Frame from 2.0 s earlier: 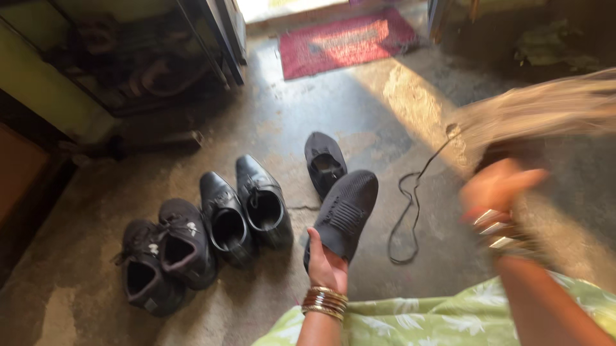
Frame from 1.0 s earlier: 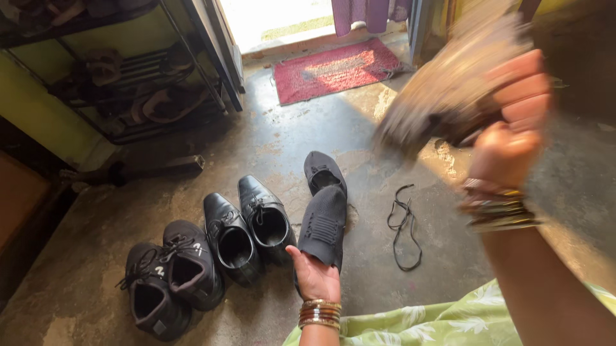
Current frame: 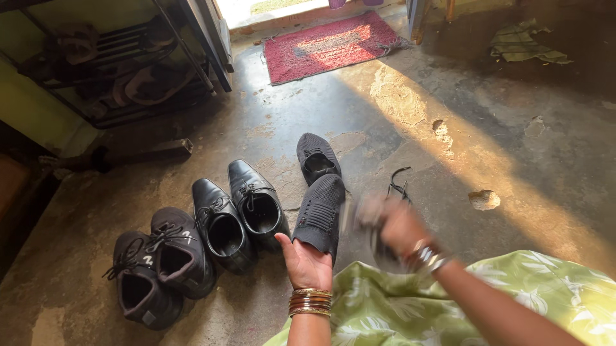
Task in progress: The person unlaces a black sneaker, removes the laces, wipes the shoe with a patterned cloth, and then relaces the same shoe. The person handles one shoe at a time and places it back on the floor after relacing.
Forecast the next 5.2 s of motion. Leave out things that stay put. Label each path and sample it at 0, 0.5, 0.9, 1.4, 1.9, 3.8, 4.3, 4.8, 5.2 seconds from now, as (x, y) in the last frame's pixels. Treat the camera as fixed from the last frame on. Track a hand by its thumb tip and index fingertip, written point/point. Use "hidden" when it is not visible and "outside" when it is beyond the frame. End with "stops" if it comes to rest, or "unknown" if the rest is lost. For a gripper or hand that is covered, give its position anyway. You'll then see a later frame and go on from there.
black knit sneaker without laces: (319, 217) (317, 230) (331, 232) (329, 232) (316, 229) (273, 198) (304, 193) (279, 194) (287, 196)
dark patterned cloth: (373, 226) (376, 275) (372, 171) (436, 87) (408, 89) (352, 203) (348, 197) (365, 219) (306, 197)
left hand: (273, 235)/(309, 212) (312, 230)/(313, 224) (349, 247)/(347, 247) (346, 244)/(341, 249) (331, 233)/(328, 234) (223, 253)/(270, 206) (248, 233)/(287, 200) (230, 233)/(269, 198) (249, 231)/(279, 201)
right hand: (376, 224)/(358, 214) (393, 258)/(365, 251) (376, 203)/(364, 196) (390, 184)/(365, 162) (389, 131)/(387, 119) (372, 195)/(365, 201) (377, 179)/(348, 168) (366, 196)/(345, 197) (353, 186)/(346, 191)

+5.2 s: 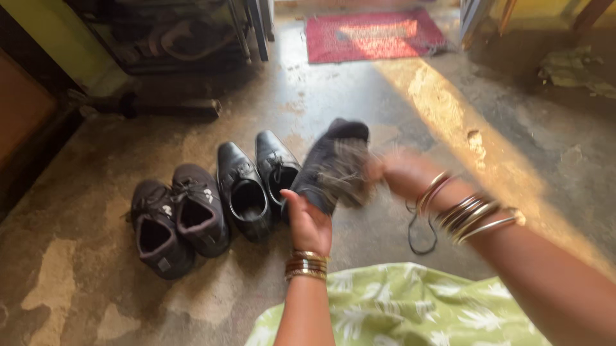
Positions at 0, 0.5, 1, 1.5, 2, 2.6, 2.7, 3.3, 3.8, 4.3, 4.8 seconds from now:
black knit sneaker without laces: (327, 168) (363, 225) (376, 230) (358, 219) (391, 196) (484, 221) (462, 191) (340, 171) (326, 155) (398, 187) (480, 202)
dark patterned cloth: (345, 173) (391, 183) (315, 209) (420, 200) (507, 161) outside outside (466, 162) (474, 160) outside (515, 188)
left hand: (287, 193)/(316, 172) (363, 232)/(360, 231) (363, 232)/(358, 231) (356, 213)/(351, 211) (367, 208)/(367, 191) (443, 257)/(437, 208) (397, 242)/(411, 192) (261, 209)/(329, 166) (240, 222)/(307, 178) (407, 225)/(417, 197) (469, 213)/(458, 204)
right hand: (394, 171)/(386, 175) (405, 191)/(399, 181) (338, 216)/(327, 206) (433, 197)/(428, 186) (545, 163)/(531, 144) outside outside (489, 180)/(473, 180) (535, 169)/(518, 169) outside (470, 162)/(470, 151)

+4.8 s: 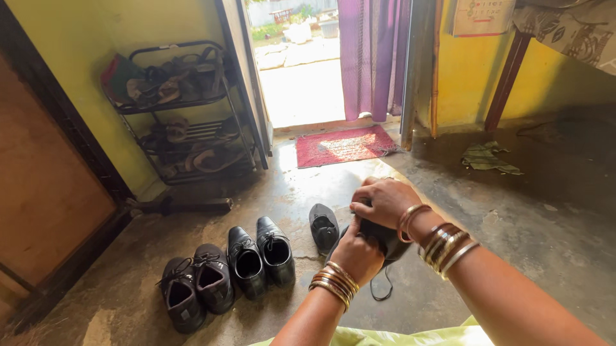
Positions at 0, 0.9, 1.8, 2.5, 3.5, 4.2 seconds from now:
black knit sneaker without laces: (380, 240) (320, 217) (307, 223) (326, 265) (331, 256) (331, 256)
dark patterned cloth: (375, 223) (381, 234) (378, 149) (438, 264) (438, 264) (410, 234)
black shoelace: (382, 284) (382, 284) (382, 284) (382, 284) (412, 249) (393, 270)
left hand: (374, 247)/(368, 243) (318, 217)/(318, 217) (264, 230)/(301, 221) (323, 265)/(315, 264) (345, 251)/(349, 255) (342, 247)/(341, 248)
right hand: (349, 210)/(352, 205) (384, 236)/(375, 230) (359, 199)/(353, 191) (400, 285)/(399, 278) (430, 220)/(430, 221) (418, 248)/(418, 231)

